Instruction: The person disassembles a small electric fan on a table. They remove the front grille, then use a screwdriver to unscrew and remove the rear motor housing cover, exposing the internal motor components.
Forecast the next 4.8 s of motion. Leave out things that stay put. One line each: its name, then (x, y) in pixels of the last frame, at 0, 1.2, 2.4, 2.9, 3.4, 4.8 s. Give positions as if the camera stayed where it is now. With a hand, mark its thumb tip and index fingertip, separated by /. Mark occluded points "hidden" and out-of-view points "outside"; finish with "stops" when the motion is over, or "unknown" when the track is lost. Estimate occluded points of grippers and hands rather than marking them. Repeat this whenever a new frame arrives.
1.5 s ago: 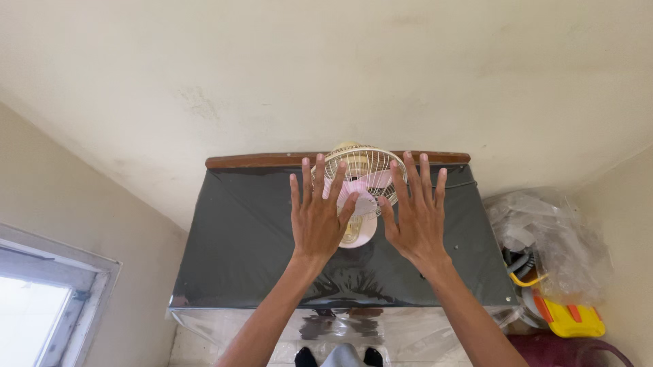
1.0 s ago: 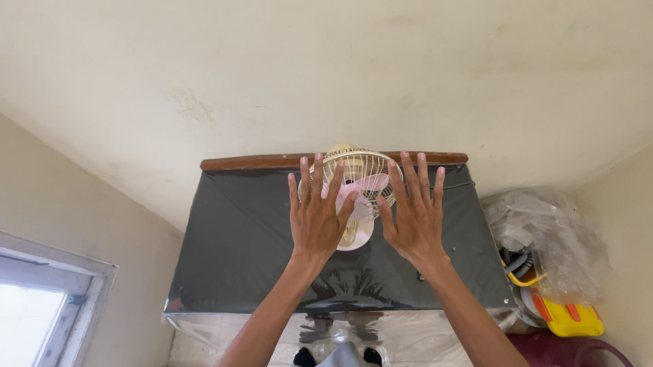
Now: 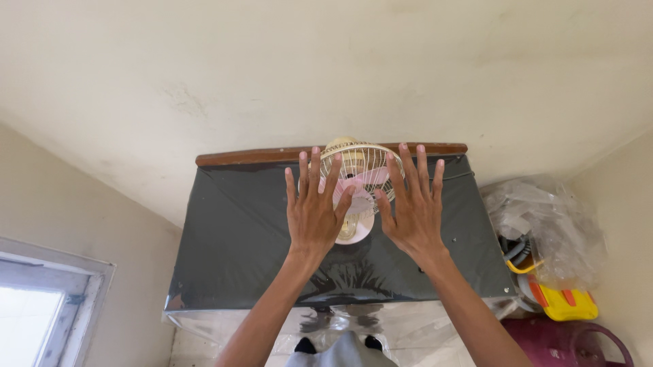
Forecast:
small cream and pink table fan: (356, 186) (356, 186) (343, 190) (343, 190) (347, 189) (355, 187)
blue-handled screwdriver: (414, 263) (414, 263) (414, 263) (414, 263) (414, 263) (428, 254)
left hand: (353, 190)/(337, 157) (332, 216)/(316, 188) (334, 211)/(302, 168) (334, 210)/(300, 168) (337, 212)/(295, 165) (395, 273)/(398, 245)
right hand: (378, 191)/(391, 155) (384, 216)/(395, 184) (359, 214)/(398, 158) (359, 212)/(397, 156) (362, 213)/(403, 159) (421, 270)/(425, 257)

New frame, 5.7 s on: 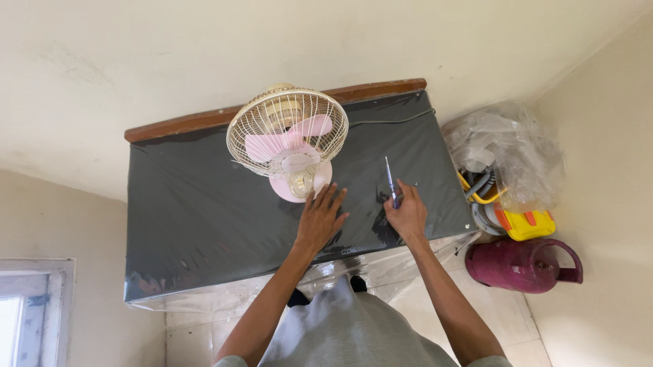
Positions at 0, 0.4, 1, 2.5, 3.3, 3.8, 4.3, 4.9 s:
small cream and pink table fan: (290, 140) (290, 140) (292, 136) (276, 143) stops
blue-handled screwdriver: (393, 189) (393, 176) (389, 147) (299, 120) (298, 114) hidden hidden hidden
left hand: (348, 214)/(344, 188) (308, 201)/(310, 189) (290, 163)/(248, 108) (266, 168)/(230, 119) (267, 168)/(234, 119) (266, 169)/(236, 122) (267, 170)/(221, 112) (269, 173)/(234, 108)
right hand: (391, 201)/(399, 182) (389, 179)/(389, 172) (396, 150)/(395, 128) (317, 120)/(299, 100) (316, 123)/(281, 91) (314, 115)/(283, 90) (329, 121)/(297, 93) (328, 127)/(303, 97)

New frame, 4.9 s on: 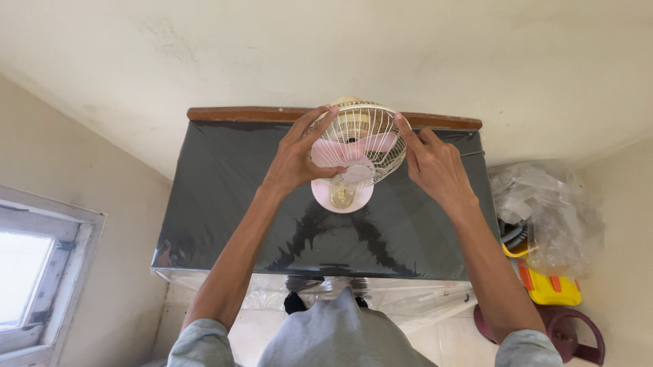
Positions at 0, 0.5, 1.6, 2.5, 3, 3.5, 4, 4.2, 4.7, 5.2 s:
left hand: (342, 174)/(336, 109) (339, 174)/(337, 109) (347, 176)/(326, 98) (343, 173)/(332, 107) (343, 173)/(332, 109) (343, 174)/(332, 110) (345, 175)/(313, 104) (344, 180)/(308, 107) (340, 179)/(313, 109) (338, 179)/(316, 110)
right hand: (410, 145)/(398, 114) (418, 138)/(398, 106) (414, 149)/(411, 118) (413, 154)/(411, 120) (409, 152)/(412, 120) (422, 149)/(412, 117) (401, 150)/(391, 122) (392, 143)/(370, 117) (383, 135)/(356, 109) (384, 144)/(359, 109)

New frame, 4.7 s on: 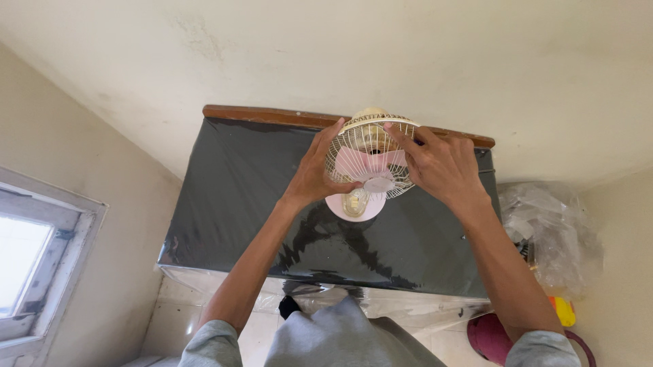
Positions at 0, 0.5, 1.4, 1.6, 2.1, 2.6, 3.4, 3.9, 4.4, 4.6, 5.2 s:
blue-handled screwdriver: hidden hidden (424, 121) (438, 117) (429, 137) (429, 90) (418, 78) (454, 106) hidden hidden hidden
right hand: (410, 151)/(387, 124) (411, 160)/(390, 124) (412, 140)/(393, 119) (406, 130)/(394, 117) (397, 140)/(390, 118) (398, 114)/(387, 109) (403, 111)/(381, 111) (422, 126)/(404, 113) (438, 147)/(424, 125) (435, 151)/(427, 128) (438, 157)/(433, 133)

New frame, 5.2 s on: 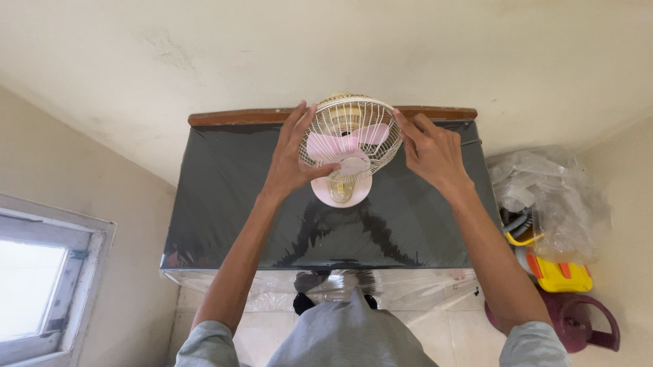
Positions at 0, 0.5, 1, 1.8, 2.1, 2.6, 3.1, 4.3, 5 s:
blue-handled screwdriver: hidden (415, 149) (415, 155) (415, 154) hidden hidden hidden (416, 167) (408, 176)
left hand: (339, 172)/(314, 107) (344, 172)/(323, 99) (343, 172)/(325, 97) (338, 173)/(330, 102) (337, 173)/(328, 102) (336, 174)/(329, 104) (338, 174)/(328, 102) (341, 170)/(314, 102) (340, 172)/(316, 103)
right hand: (406, 133)/(396, 110) (408, 140)/(401, 113) (407, 145)/(407, 121) (409, 141)/(407, 120) (413, 139)/(408, 119) (426, 138)/(410, 114) (426, 138)/(410, 116) (412, 167)/(405, 153) (406, 177)/(397, 166)

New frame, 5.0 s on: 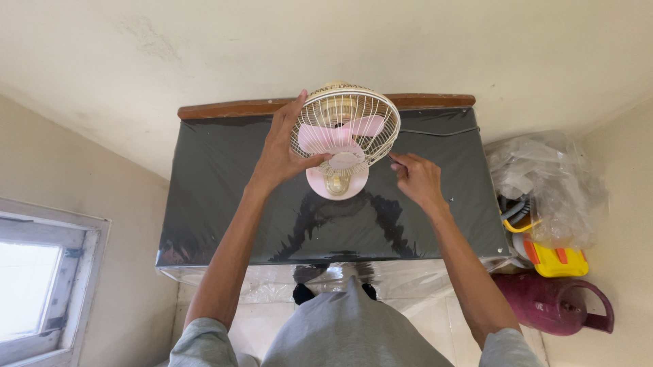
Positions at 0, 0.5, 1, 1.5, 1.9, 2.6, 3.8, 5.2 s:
blue-handled screwdriver: (402, 165) (402, 160) (400, 175) (385, 195) (380, 196) (383, 196) (388, 171) (373, 186)
left hand: (332, 163)/(304, 92) (333, 164)/(305, 94) (331, 169)/(304, 93) (332, 166)/(304, 96) (332, 165)/(307, 95) (332, 161)/(305, 97) (329, 158)/(311, 97) (319, 153)/(308, 106)
right hand: (400, 166)/(390, 155) (403, 156)/(392, 149) (397, 176)/(389, 164) (378, 182)/(374, 167) (373, 179)/(374, 169) (375, 177)/(373, 172) (388, 165)/(377, 164) (367, 189)/(360, 176)

